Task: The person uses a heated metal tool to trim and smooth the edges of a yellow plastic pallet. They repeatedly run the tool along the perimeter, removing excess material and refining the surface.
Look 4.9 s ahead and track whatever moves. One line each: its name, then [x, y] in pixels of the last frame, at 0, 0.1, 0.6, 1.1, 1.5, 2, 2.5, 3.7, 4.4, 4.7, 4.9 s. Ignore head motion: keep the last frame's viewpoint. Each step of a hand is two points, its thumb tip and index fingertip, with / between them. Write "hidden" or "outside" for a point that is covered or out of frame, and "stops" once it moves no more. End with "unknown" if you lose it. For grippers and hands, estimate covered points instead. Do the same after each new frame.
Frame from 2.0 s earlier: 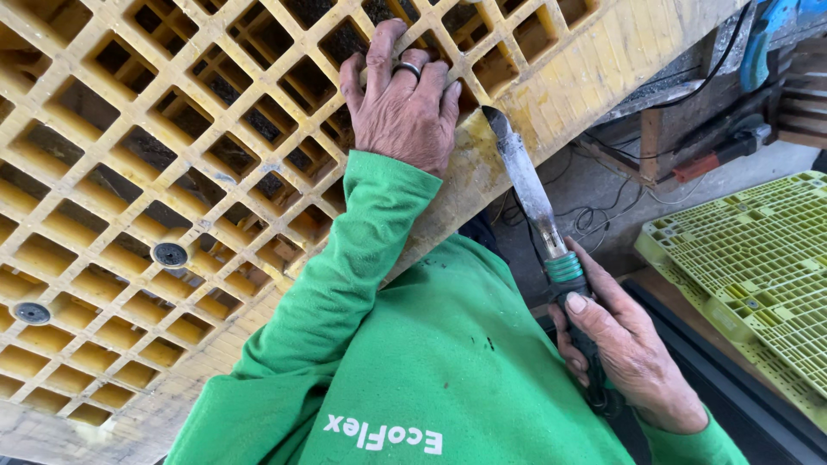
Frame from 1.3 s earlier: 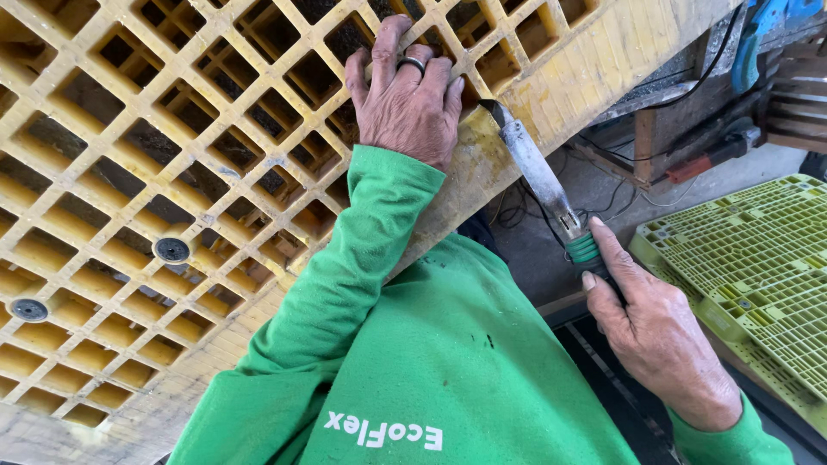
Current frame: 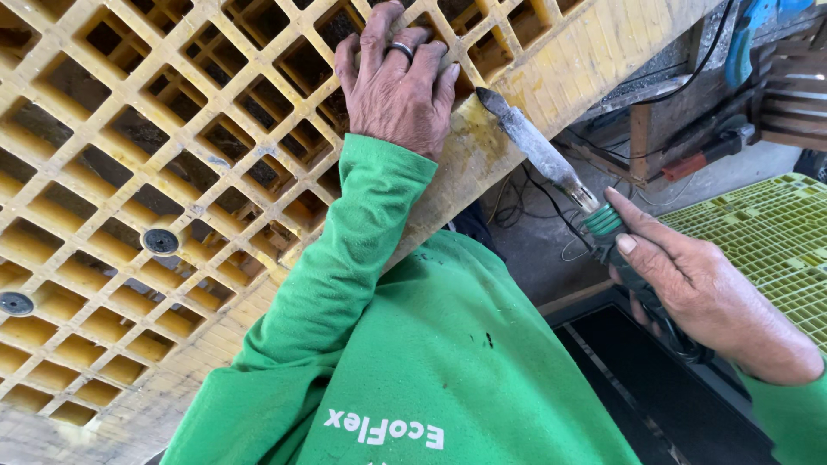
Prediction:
green-handled heated metal trimming tool: [593, 212] [596, 208] [605, 198] [600, 201] [596, 203] [593, 208] [599, 211] [606, 210] [597, 189] [585, 174] [586, 171]
left hand: [453, 69]/[438, 45] [452, 67]/[439, 49] [448, 61]/[437, 47] [449, 59]/[436, 42] [447, 58]/[434, 42] [445, 57]/[432, 40] [444, 56]/[431, 39] [443, 50]/[429, 39] [439, 51]/[433, 35] [430, 50]/[427, 31] [428, 47]/[426, 31]
right hand: [620, 246]/[614, 203] [620, 241]/[620, 199] [633, 228]/[633, 184] [625, 234]/[629, 190] [618, 234]/[619, 189] [616, 239]/[616, 197] [620, 242]/[620, 197] [632, 243]/[630, 199] [614, 226]/[614, 152] [637, 242]/[584, 181] [656, 237]/[583, 183]

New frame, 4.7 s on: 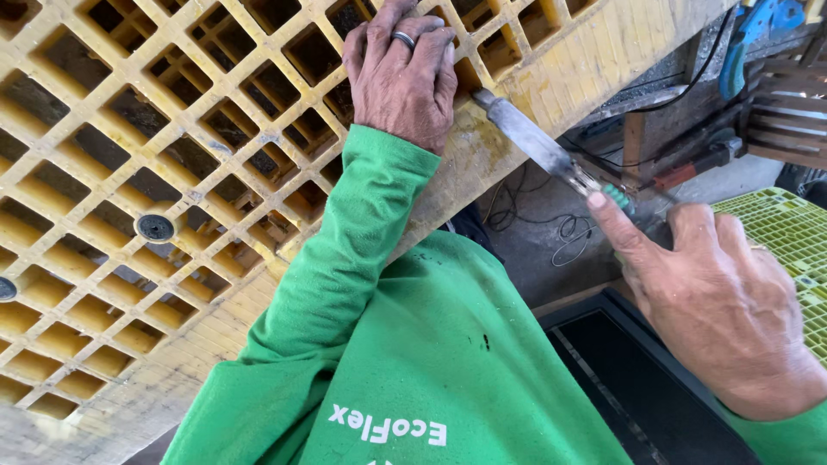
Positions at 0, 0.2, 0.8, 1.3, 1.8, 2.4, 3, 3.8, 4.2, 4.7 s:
green-handled heated metal trimming tool: [597, 189] [598, 186] [606, 208] [598, 205] [607, 206] [599, 222] [592, 204] [606, 220] [606, 208] [593, 203]
right hand: [644, 261]/[596, 196] [663, 258]/[595, 198] [634, 288]/[626, 198] [633, 258]/[616, 200] [641, 247]/[627, 190] [631, 264]/[620, 213] [620, 248]/[613, 189] [640, 266]/[628, 211] [635, 250]/[626, 193] [622, 252]/[611, 191]

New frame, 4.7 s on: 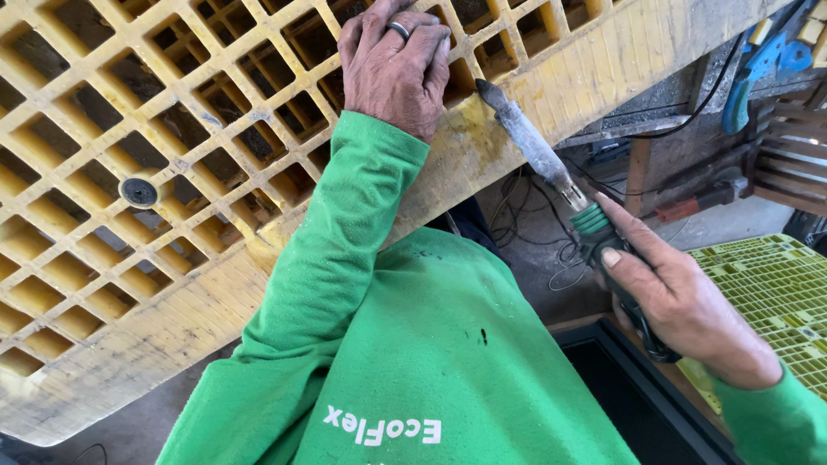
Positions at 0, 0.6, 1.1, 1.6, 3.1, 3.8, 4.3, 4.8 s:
green-handled heated metal trimming tool: [583, 209] [584, 225] [588, 229] [589, 220] [586, 177] [572, 218] stops
left hand: [445, 40]/[442, 29] [447, 42]/[444, 31] [448, 41]/[445, 30] [446, 40]/[444, 29] [434, 36]/outside [446, 27]/outside [455, 30]/outside [444, 37]/[457, 10]
right hand: [610, 259]/[601, 199] [612, 274]/[606, 219] [611, 276]/[609, 222] [591, 275]/[610, 205] [637, 275]/[605, 185] [593, 278]/[593, 227] unknown

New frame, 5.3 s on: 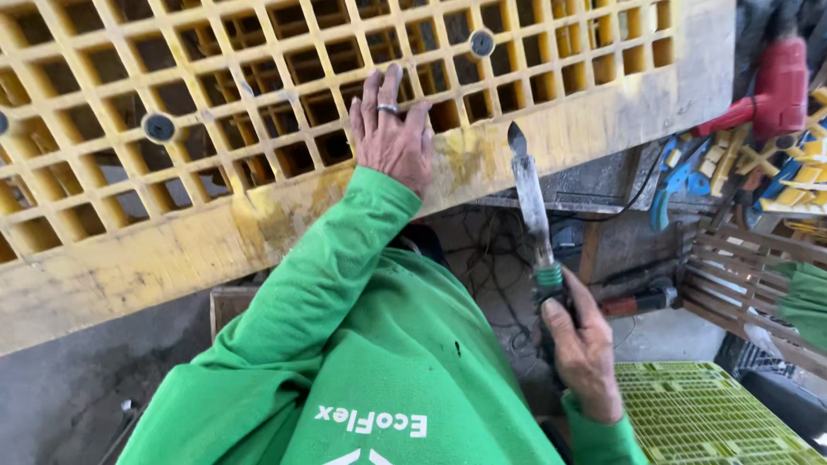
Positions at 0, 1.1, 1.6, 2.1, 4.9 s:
green-handled heated metal trimming tool: [547, 265] [580, 260] [552, 195] hidden hidden
left hand: [423, 133]/[423, 110] [460, 171]/[459, 149] [464, 137]/[465, 107] [441, 146]/[437, 122] unknown
right hand: [547, 302]/[554, 266] [579, 276]/[578, 240] [595, 236]/[603, 198] unknown

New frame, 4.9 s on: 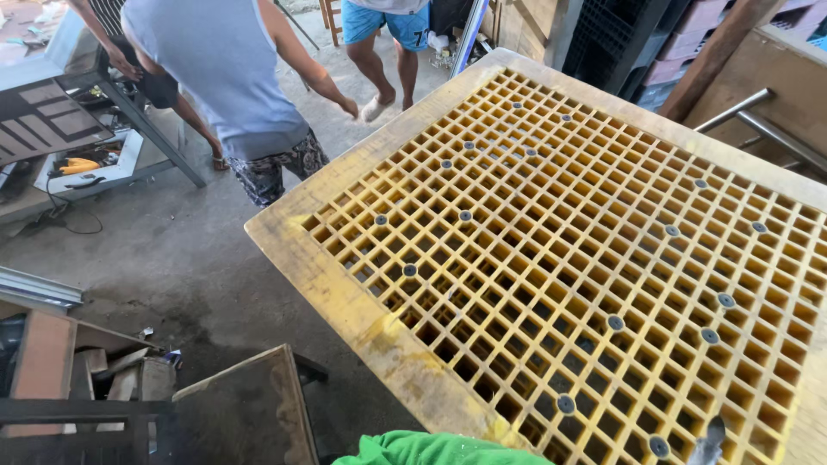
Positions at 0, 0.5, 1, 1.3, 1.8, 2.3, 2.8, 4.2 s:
green-handled heated metal trimming tool: hidden [630, 464] [626, 433] [617, 410] [616, 384] [588, 415] [578, 428] outside
large yellow plastic grid pallet: [562, 226] [539, 223] [543, 215] [515, 204] [479, 184] [495, 242] [623, 371] [623, 371]

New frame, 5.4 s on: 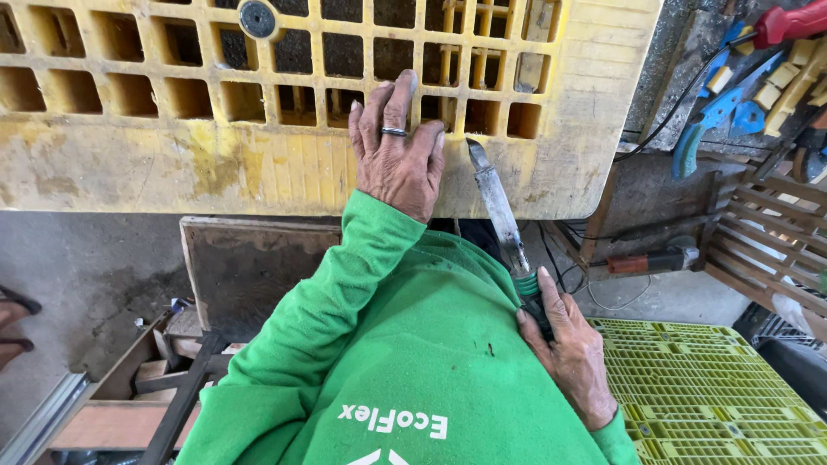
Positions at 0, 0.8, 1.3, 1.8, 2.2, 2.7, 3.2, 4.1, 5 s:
green-handled heated metal trimming tool: [522, 273] [510, 269] [512, 274] [520, 275] [541, 265] [548, 245] [562, 238] [533, 277] [531, 276]
left hand: [442, 140]/[435, 134] [463, 89]/[443, 87] [466, 91]/[438, 89] [471, 90]/[442, 89] [465, 92]/[442, 94] [451, 88]/[424, 90] [455, 88]/[428, 88] [467, 83]/[439, 81] [476, 81]/[446, 90]
right hand: [520, 317]/[545, 268] [507, 305]/[531, 263] [516, 308]/[534, 275] [519, 309]/[543, 269] [551, 300]/[563, 257] [564, 278]/[565, 229] [579, 272]/[578, 223] [543, 306]/[551, 271] [536, 309]/[553, 265]

